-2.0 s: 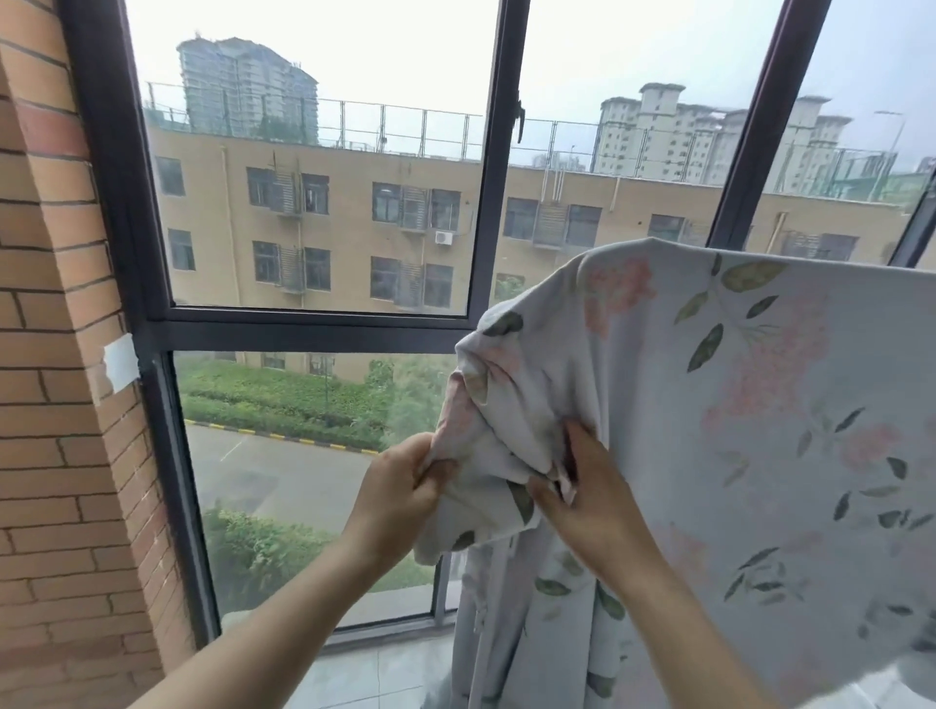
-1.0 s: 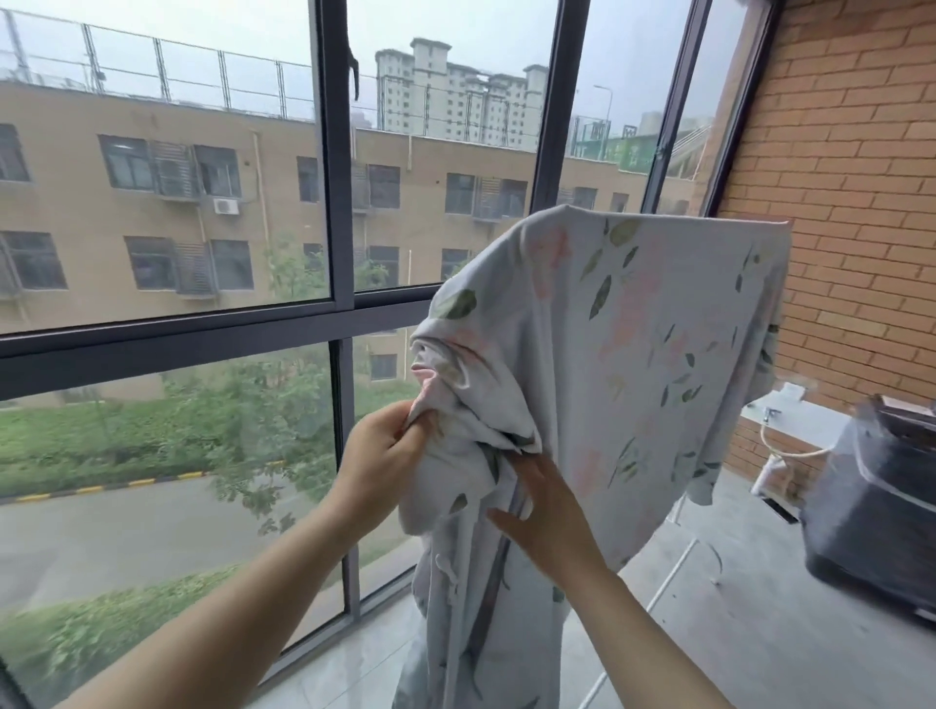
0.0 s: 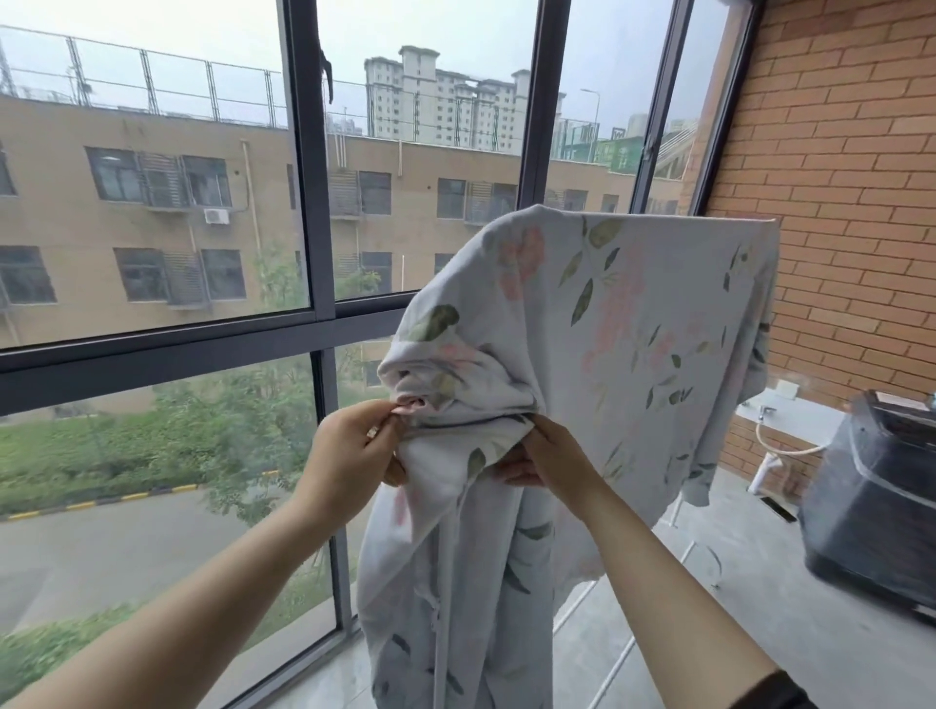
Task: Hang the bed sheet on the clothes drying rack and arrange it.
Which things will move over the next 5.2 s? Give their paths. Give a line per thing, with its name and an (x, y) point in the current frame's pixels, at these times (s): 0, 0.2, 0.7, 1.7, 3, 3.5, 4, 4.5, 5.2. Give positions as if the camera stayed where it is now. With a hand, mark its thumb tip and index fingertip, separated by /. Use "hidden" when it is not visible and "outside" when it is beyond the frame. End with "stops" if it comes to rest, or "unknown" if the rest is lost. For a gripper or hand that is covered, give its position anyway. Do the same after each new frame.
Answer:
floral bed sheet: (585, 373) (580, 379) (569, 376) (559, 445) (538, 457) (503, 479) (537, 461) (529, 467) (446, 540)
left hand: (398, 413)/(410, 434) (378, 427)/(397, 438) (388, 448)/(402, 464) (259, 587)/(272, 620) outside outside outside outside outside
right hand: (523, 428)/(498, 427) (502, 418)/(483, 416) (546, 460)/(543, 473) (365, 683)/(352, 658) outside outside outside outside outside

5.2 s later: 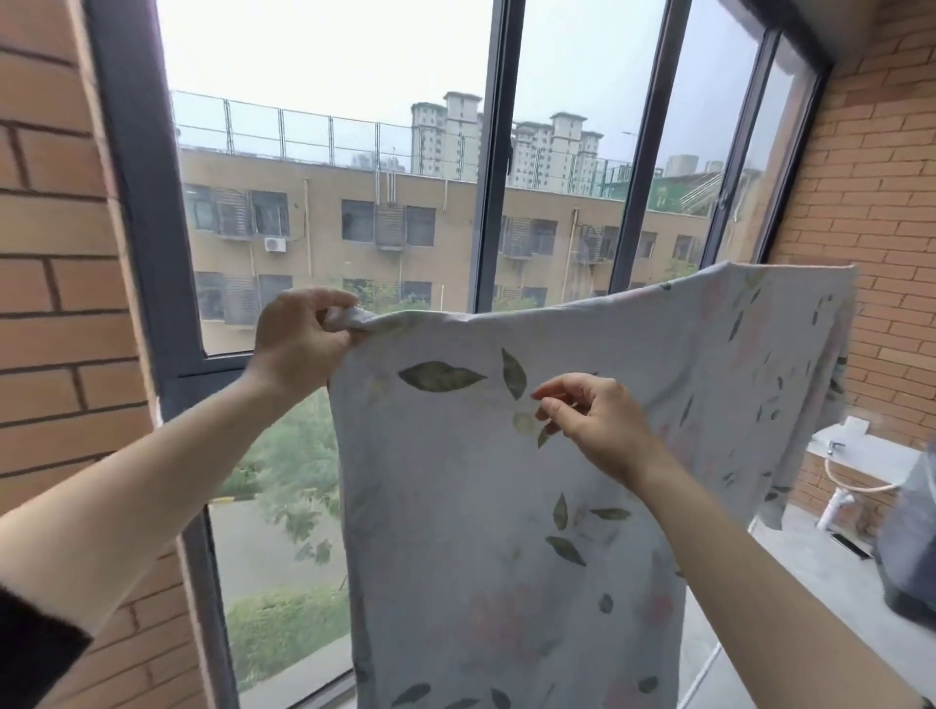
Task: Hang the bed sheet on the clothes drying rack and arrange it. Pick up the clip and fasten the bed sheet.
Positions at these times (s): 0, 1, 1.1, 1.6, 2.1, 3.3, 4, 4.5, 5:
floral bed sheet: (629, 490) (621, 431) (624, 440) (698, 432) stops
left hand: (363, 329)/(355, 296) (367, 360)/(356, 372) (378, 405)/(370, 417) (465, 639)/(452, 640) outside (911, 564)/(914, 561) outside outside outside
right hand: (551, 402)/(538, 400) (535, 430)/(528, 407) (539, 457)/(531, 437) (620, 666)/(612, 640) outside outside outside outside outside

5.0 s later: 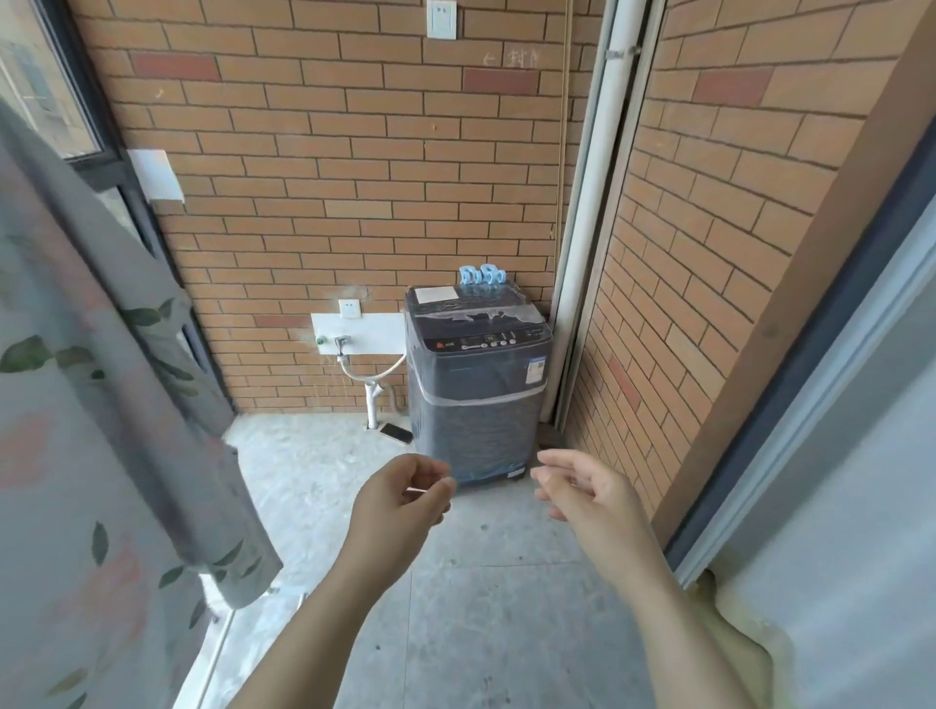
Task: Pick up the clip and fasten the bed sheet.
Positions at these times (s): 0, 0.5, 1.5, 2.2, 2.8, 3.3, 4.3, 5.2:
large light blue clip: (469, 276) (469, 276) (469, 276) (469, 276) (469, 276) (470, 275) (462, 295) (452, 272)
large light blue clip: (494, 276) (494, 276) (494, 276) (494, 276) (494, 276) (492, 274) (492, 295) (480, 261)
left hand: (444, 478)/(448, 473) (482, 324)/(485, 322) (484, 240)/(485, 239) (466, 246)/(468, 244) (470, 269)/(462, 274) (470, 275)/(469, 278) (461, 283)/(452, 289) (457, 253)/(437, 262)
right hand: (543, 468)/(537, 452) (540, 318)/(535, 312) (520, 239)/(516, 236) (509, 248)/(507, 249) (503, 267)/(505, 270) (499, 272)/(503, 276) (497, 281)/(499, 283) (480, 241)/(480, 251)

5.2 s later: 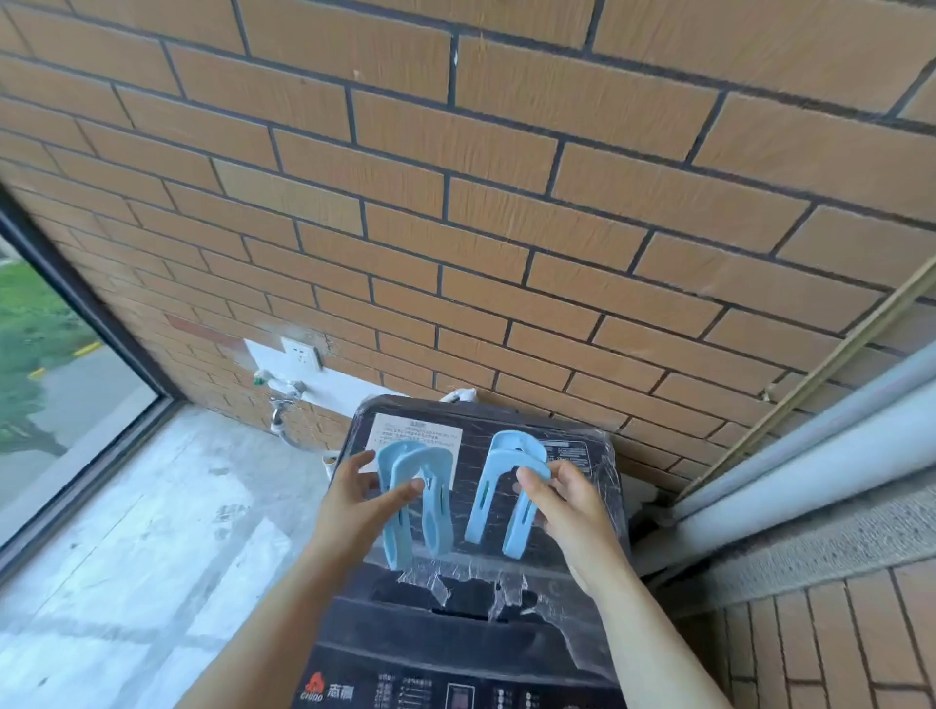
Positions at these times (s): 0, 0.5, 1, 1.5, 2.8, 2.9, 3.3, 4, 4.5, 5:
large light blue clip: (415, 494) (227, 662) hidden hidden hidden hidden hidden hidden hidden hidden
large light blue clip: (507, 487) (372, 540) hidden hidden hidden hidden hidden hidden hidden hidden
left hand: (431, 480)/(383, 454) (222, 647)/(155, 622) unknown
right hand: (515, 470)/(517, 468) (375, 522)/(366, 449) unknown

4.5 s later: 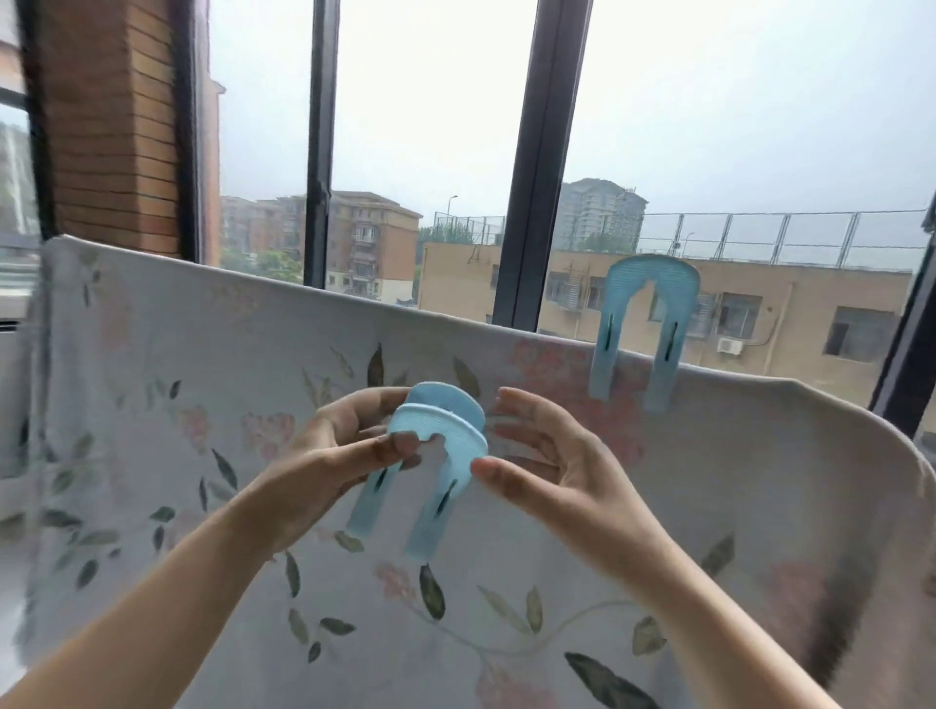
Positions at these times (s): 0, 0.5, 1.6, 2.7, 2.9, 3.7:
large light blue clip: (423, 460) (78, 482) (46, 228) (71, 205) (87, 213) (71, 227)
left hand: (423, 450)/(439, 403) (8, 472)/(103, 423) (35, 259)/(39, 254) (90, 251)/(98, 243) stops
right hand: (474, 474)/(494, 386) (77, 464)/(135, 397) (9, 193)/(83, 192) (54, 174)/(83, 170) (78, 182)/(94, 178) (55, 209)/(91, 196)

